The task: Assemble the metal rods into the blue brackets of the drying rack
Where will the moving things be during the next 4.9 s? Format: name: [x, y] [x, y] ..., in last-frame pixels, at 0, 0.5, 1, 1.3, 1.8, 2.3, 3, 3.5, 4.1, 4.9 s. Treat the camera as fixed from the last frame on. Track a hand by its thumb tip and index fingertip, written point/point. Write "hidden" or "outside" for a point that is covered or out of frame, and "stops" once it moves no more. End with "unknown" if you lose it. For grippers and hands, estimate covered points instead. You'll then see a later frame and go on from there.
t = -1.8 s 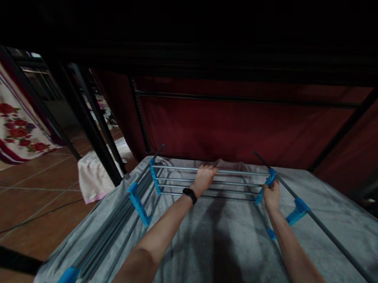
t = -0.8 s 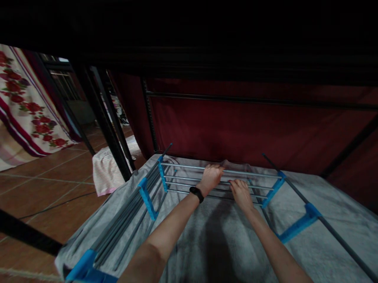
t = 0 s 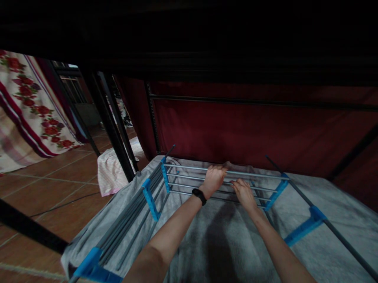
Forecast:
drying rack with metal rods and blue brackets: [223, 183] [224, 183] [224, 184] [224, 183] [216, 180] [213, 180] [212, 180] stops
right hand: [233, 187]/[230, 183] [233, 186]/[229, 183] [233, 186]/[229, 183] [232, 185]/[228, 183] [254, 197]/[245, 193] [294, 187]/[286, 182] [288, 187]/[285, 179] [290, 189]/[282, 179] stops

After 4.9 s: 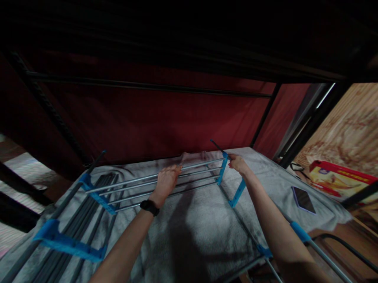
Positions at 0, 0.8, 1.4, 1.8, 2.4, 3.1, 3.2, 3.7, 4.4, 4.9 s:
drying rack with metal rods and blue brackets: [165, 180] [168, 180] [172, 181] [177, 179] stops
left hand: [180, 172]/[182, 169] [179, 171]/[182, 168] [155, 170]/[158, 162] unknown
right hand: [231, 164]/[225, 158] [224, 162]/[226, 155] [217, 163]/[217, 162] stops

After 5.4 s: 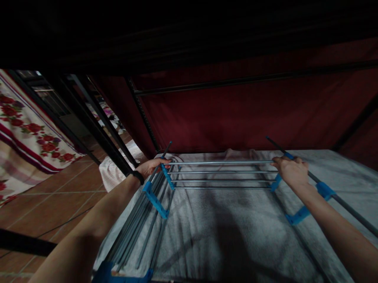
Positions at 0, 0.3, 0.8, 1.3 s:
right hand: [273, 164]/[275, 162] [273, 164]/[274, 162] [273, 163]/[275, 162] [281, 161]/[288, 155]

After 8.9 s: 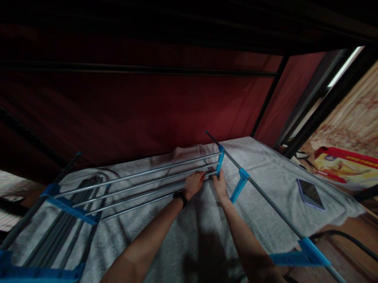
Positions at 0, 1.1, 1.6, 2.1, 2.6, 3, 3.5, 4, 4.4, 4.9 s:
left hand: [204, 178]/[205, 175] [204, 180]/[209, 176] [204, 180]/[209, 176] [203, 179]/[208, 174] [204, 178]/[208, 174] [204, 177]/[208, 174] [205, 179]/[208, 175] [150, 203]/[155, 196] [81, 225]/[57, 225] [76, 212]/[73, 206]

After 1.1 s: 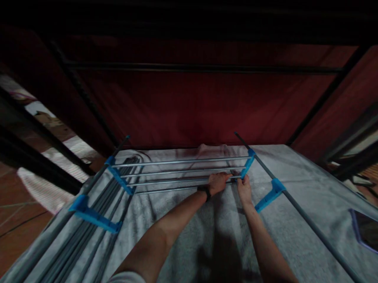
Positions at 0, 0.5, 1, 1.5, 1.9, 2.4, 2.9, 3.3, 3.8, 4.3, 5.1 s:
left hand: [226, 179]/[232, 177] [226, 180]/[232, 177] [226, 179]/[231, 175] [226, 178]/[230, 175] [227, 177]/[231, 175] [228, 179]/[231, 176] [176, 189]/[180, 184] [125, 192]/[111, 187] [122, 181]/[121, 176] [122, 182]/[122, 177] [125, 183]/[119, 179]

